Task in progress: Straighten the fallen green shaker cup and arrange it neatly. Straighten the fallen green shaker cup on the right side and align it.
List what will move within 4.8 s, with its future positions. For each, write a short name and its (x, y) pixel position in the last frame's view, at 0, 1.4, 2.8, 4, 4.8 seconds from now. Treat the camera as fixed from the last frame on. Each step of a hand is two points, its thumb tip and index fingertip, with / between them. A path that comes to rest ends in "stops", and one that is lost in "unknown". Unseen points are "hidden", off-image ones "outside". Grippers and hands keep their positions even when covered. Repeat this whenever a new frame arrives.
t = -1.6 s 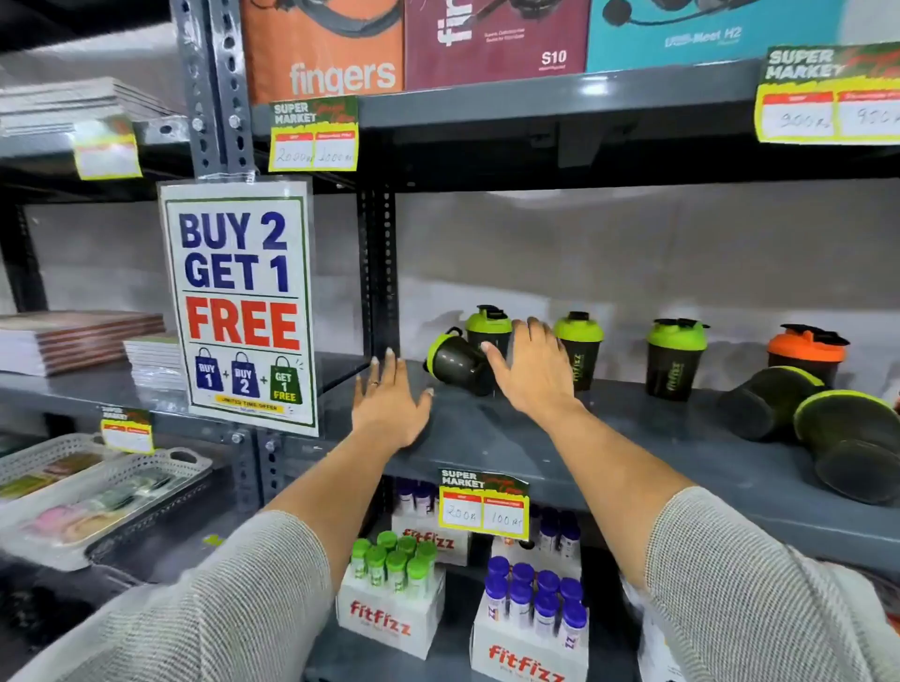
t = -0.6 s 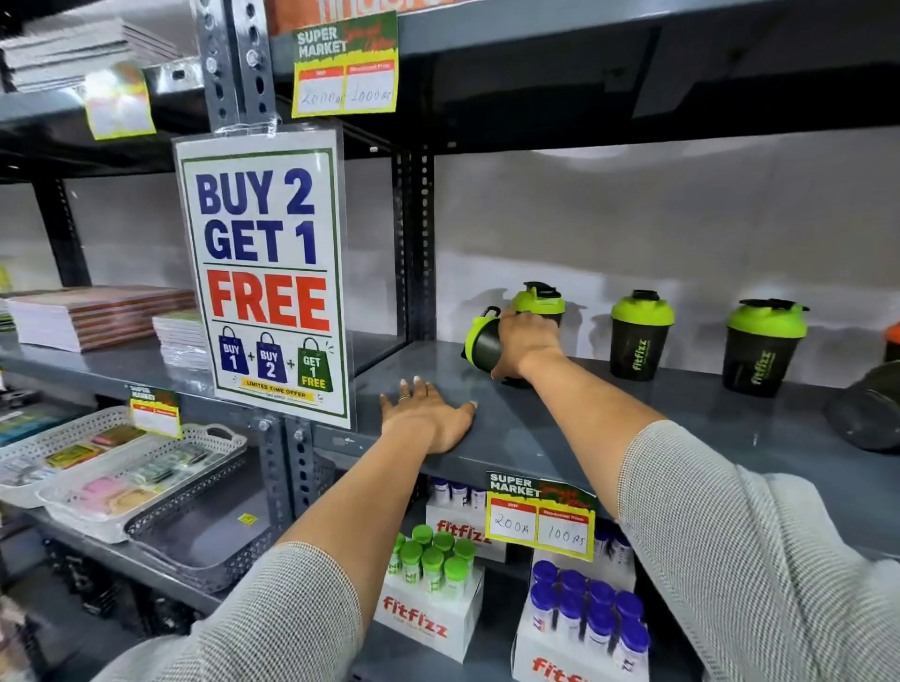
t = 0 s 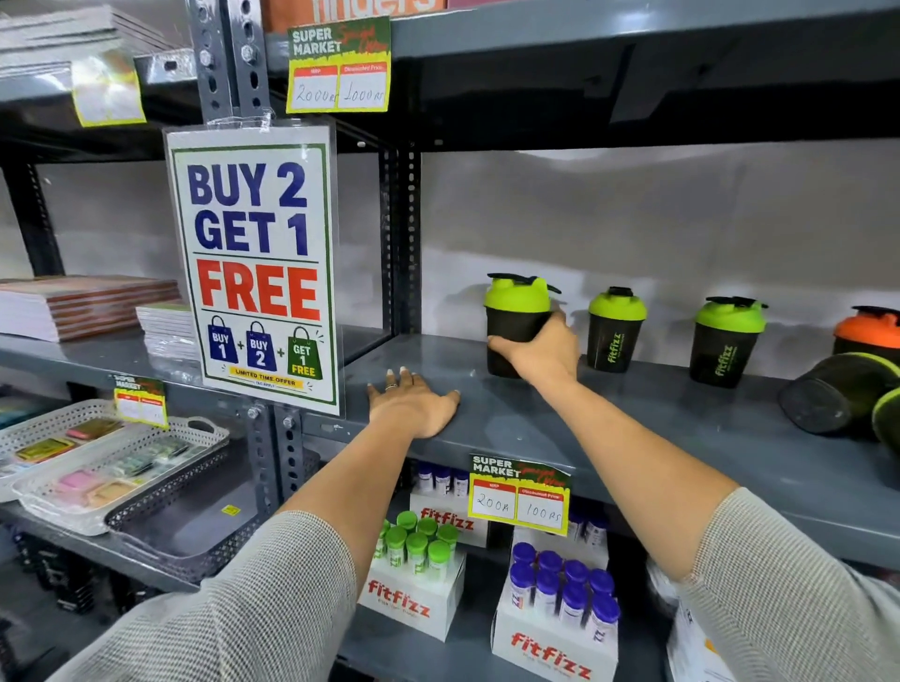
black shaker cup with green lid: (516, 326) (508, 345) stops
left hand: (454, 392)/(413, 370) (455, 392)/(413, 370) (453, 392)/(412, 371) (442, 375)/(422, 374) (644, 436)/(604, 403)
right hand: (491, 336)/(535, 319) (442, 317)/(503, 284) (503, 338)/(486, 294) (551, 273)/(561, 255) (854, 426)/outside

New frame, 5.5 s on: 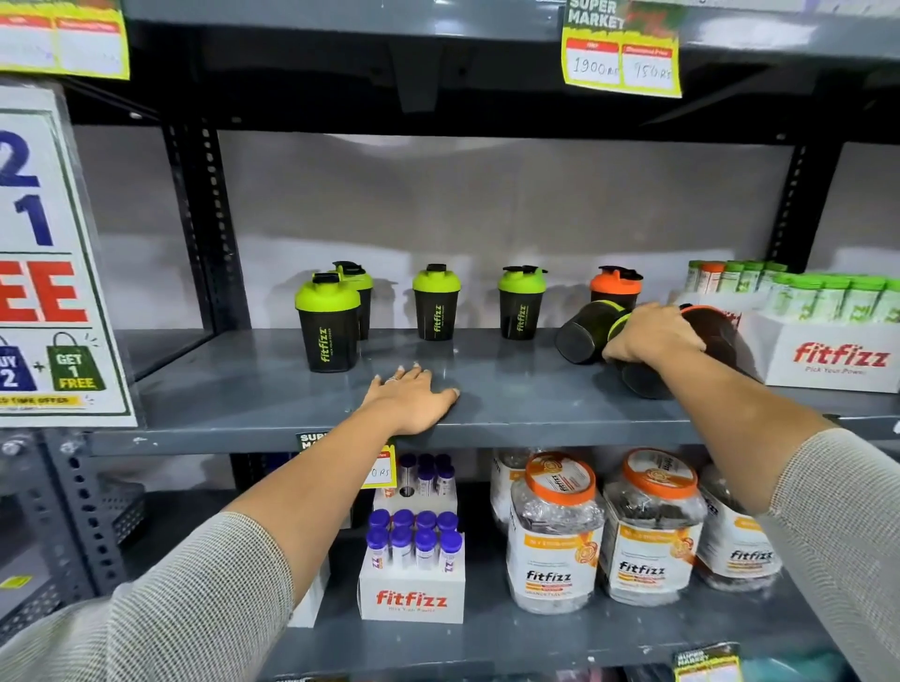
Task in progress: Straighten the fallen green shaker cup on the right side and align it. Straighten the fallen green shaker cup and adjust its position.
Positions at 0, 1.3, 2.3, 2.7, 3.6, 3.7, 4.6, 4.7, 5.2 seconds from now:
black shaker cup with green lid: (644, 361) (436, 330) (438, 328) (435, 331) (431, 318) (431, 320) (437, 325) stops
left hand: (454, 388)/(426, 365) (397, 380)/(386, 370) (395, 381)/(385, 365) (397, 382)/(384, 368) (395, 381)/(384, 365) (394, 381)/(384, 365) (396, 381)/(385, 365) (397, 381)/(386, 366) (439, 383)/(437, 369)
right hand: (607, 359)/(654, 321) (413, 333)/(469, 286) (447, 317)/(411, 297) (400, 307)/(430, 293) (398, 304)/(436, 288) (397, 307)/(436, 290) (385, 299)/(447, 285) (387, 291)/(450, 284) (528, 240)/(564, 257)

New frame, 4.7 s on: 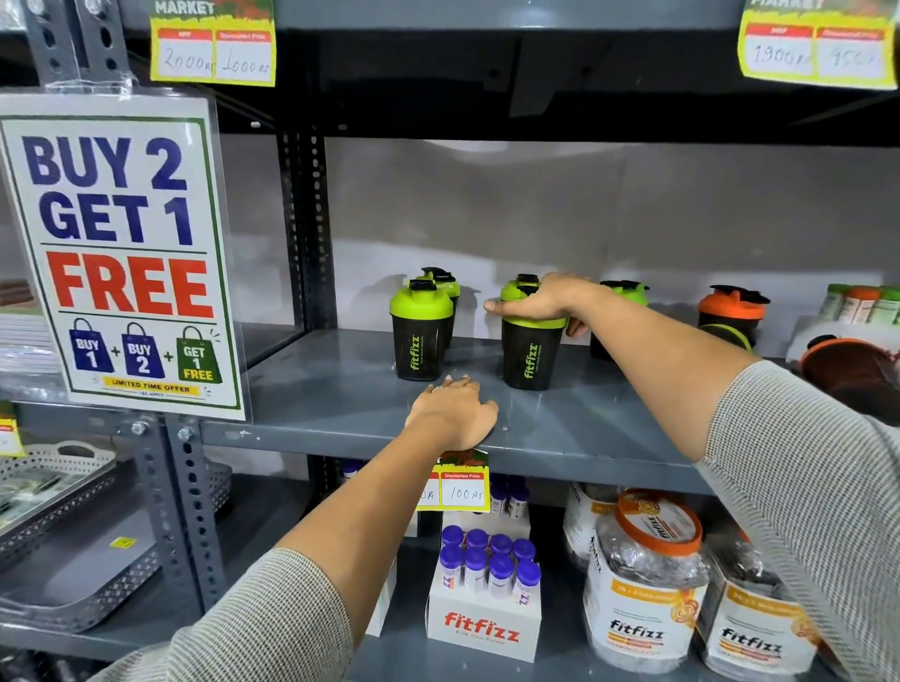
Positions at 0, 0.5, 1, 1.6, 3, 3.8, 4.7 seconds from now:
black shaker cup with green lid: (726, 337) (726, 337) (726, 337) (743, 363) (665, 346) (660, 323) (642, 346)
left hand: (488, 397)/(474, 379) (535, 404)/(531, 388) (605, 406)/(587, 400) (605, 405)/(585, 387) (593, 413)/(572, 388) stops
right hand: (486, 301)/(546, 297) (645, 254)/(684, 274) (694, 328)/(737, 334) (674, 338)/(728, 337) (651, 336)/(653, 256) (636, 323)/(645, 288) (574, 319)/(648, 320)

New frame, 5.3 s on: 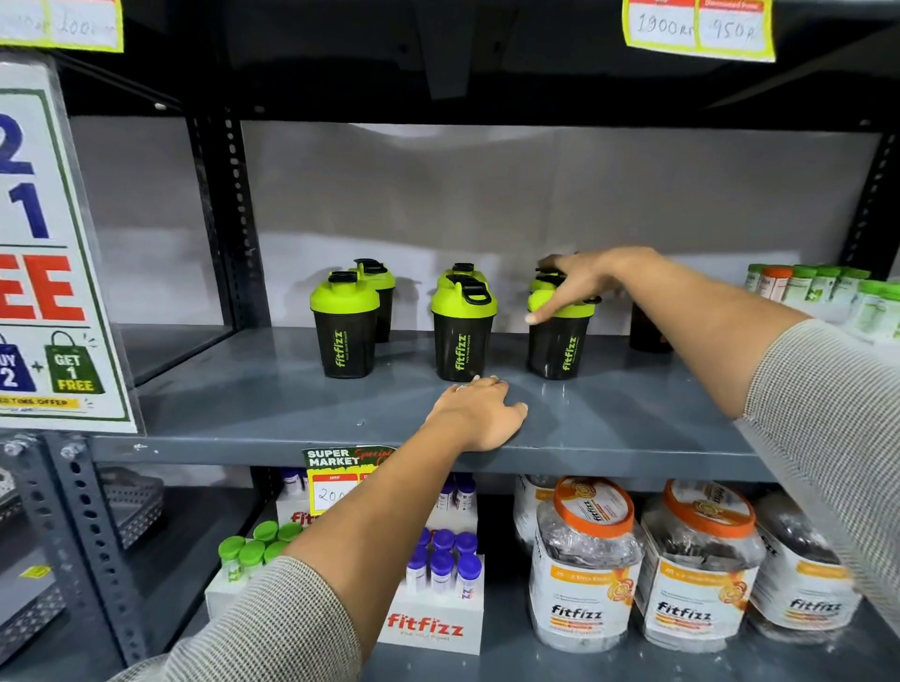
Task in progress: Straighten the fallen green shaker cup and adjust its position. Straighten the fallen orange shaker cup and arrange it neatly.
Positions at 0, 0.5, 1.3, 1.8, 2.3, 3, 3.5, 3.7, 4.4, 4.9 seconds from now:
black shaker cup with orange lid: (777, 357) (777, 357) (777, 357) (777, 357) (777, 362) (725, 319) (693, 336) (692, 335) (697, 335) (702, 321)
left hand: (521, 400)/(502, 381) (522, 400)/(503, 380) (566, 409)/(572, 407) (655, 418)/(627, 412) (655, 418)/(631, 408) (648, 420)/(641, 407) (647, 423)/(640, 415) (645, 425)/(637, 412) (636, 420)/(640, 411) (637, 421)/(641, 411)
right hand: (530, 320)/(545, 266) (543, 334)/(553, 280) (642, 282)/(687, 270) (730, 339)/(776, 323) (726, 335)/(773, 338) (680, 322)/(738, 299) (661, 342)/(726, 313) (681, 299)/(744, 301) (716, 336)/(660, 296) (660, 295)/(696, 287)

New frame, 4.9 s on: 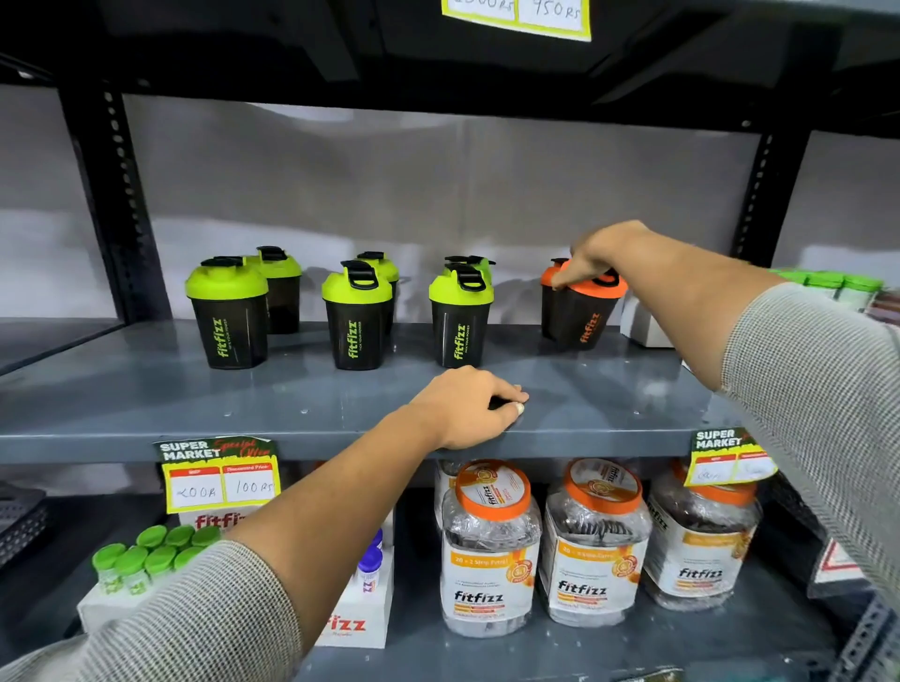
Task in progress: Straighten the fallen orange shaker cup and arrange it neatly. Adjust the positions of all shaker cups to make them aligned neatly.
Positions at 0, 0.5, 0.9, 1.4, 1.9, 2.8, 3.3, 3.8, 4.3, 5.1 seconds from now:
black shaker cup with green lid: (460, 316) (460, 316) (460, 316) (460, 316) (462, 308) (482, 329) (481, 329) (483, 336) stops
black shaker cup with orange lid: (582, 305) (578, 322) (580, 314) (580, 314) (580, 306) (623, 336) stops
left hand: (515, 402)/(525, 394) (514, 402)/(524, 394) (515, 403)/(520, 399) (495, 366)/(417, 343) (487, 353)/(438, 335) (512, 380)/(454, 356) (511, 378)/(455, 356) (495, 402)/(427, 362) (279, 365)/(201, 336) (268, 355)/(193, 335)
right hand: (548, 281)/(585, 274) (523, 303)/(578, 274) (521, 251)/(575, 224) (545, 331)/(627, 329) (549, 341)/(598, 331) (593, 371)/(634, 355) (593, 371)/(632, 356) (622, 373)/(679, 365) (319, 358)/(353, 335) (326, 349)/(391, 333)

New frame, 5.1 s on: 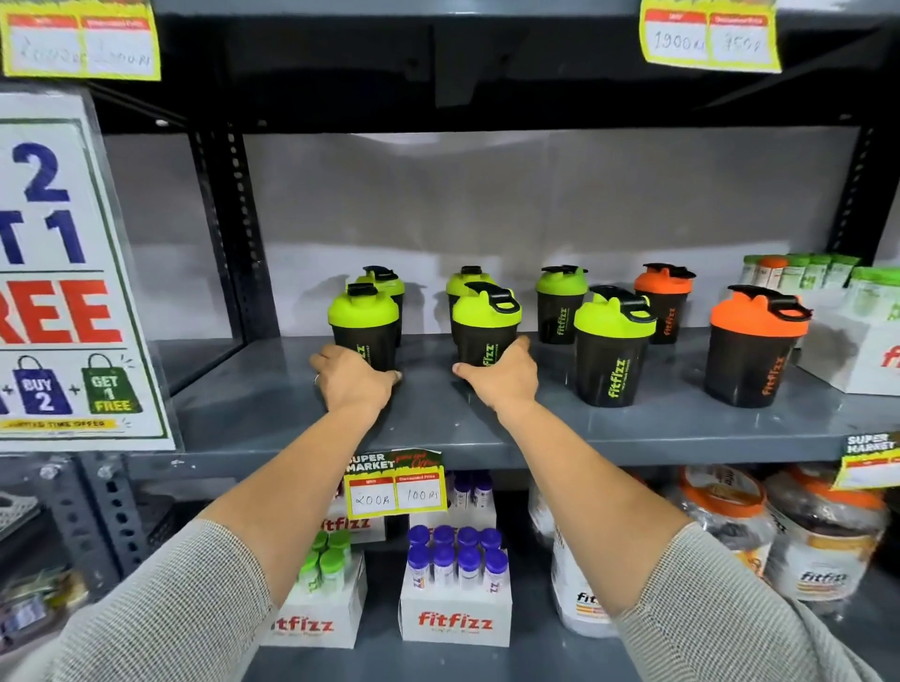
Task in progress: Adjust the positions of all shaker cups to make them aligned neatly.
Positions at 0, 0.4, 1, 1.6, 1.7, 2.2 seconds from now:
left hand: (399, 372)/(331, 356) (407, 384)/(331, 366) (406, 383)/(333, 368) (398, 384)/(329, 368) (398, 383)/(329, 368) (399, 375)/(292, 362)
right hand: (456, 366)/(511, 347) (461, 380)/(520, 356) (462, 381)/(520, 361) (456, 381)/(515, 363) (454, 381)/(513, 365) (464, 377)/(532, 361)

